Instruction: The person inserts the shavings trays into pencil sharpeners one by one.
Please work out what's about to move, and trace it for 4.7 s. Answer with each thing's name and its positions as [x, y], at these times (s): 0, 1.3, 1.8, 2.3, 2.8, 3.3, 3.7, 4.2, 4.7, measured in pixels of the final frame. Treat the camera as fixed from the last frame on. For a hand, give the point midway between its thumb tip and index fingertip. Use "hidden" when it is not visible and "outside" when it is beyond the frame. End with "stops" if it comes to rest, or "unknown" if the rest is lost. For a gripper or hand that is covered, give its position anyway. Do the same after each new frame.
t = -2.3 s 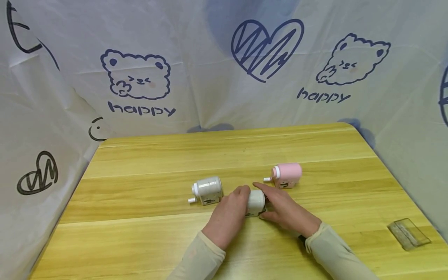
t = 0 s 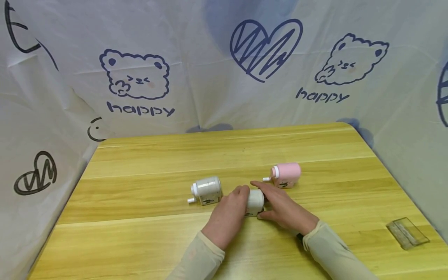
white pencil sharpener: [253, 202] [248, 196] [247, 184] [251, 183] [245, 185] stops
clear shavings tray: [407, 233] [407, 233] [407, 233] [405, 227] [385, 223] [323, 207] [310, 208] [309, 211] [310, 211]
left hand: [243, 196] [239, 193] [237, 181] [246, 178] [253, 181] [264, 178] [276, 174] [278, 168] [278, 172]
right hand: [252, 195] [256, 195] [326, 193] [399, 220] [374, 215] [311, 203] [299, 204] stops

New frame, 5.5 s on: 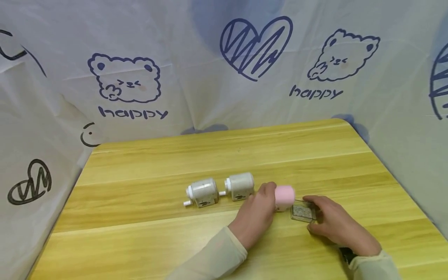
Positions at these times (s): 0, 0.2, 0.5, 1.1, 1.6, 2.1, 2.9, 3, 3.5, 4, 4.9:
clear shavings tray: [304, 212] [303, 211] [300, 208] [298, 205] [292, 205] [291, 204] [288, 204] [288, 204] [287, 205] [286, 206] [284, 208]
pink pencil sharpener: [281, 198] [277, 203] [270, 202] stops
left hand: [267, 191] [264, 197] [259, 197] stops
right hand: [299, 208] [299, 208] [297, 206] [295, 202] [289, 201] [288, 199] [284, 200] [284, 200] [281, 202] [280, 202] [275, 202]

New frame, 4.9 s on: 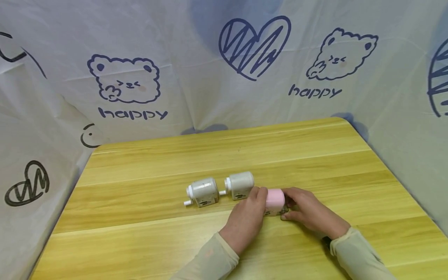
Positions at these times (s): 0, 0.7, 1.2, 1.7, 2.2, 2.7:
pink pencil sharpener: [272, 201] [272, 201] [272, 200] [277, 194] [287, 184] [285, 180]
left hand: [260, 197] [260, 197] [260, 196] [265, 190] [274, 183] [272, 179]
right hand: [275, 201] [268, 199] [268, 198] [279, 198] [287, 197] [288, 193]

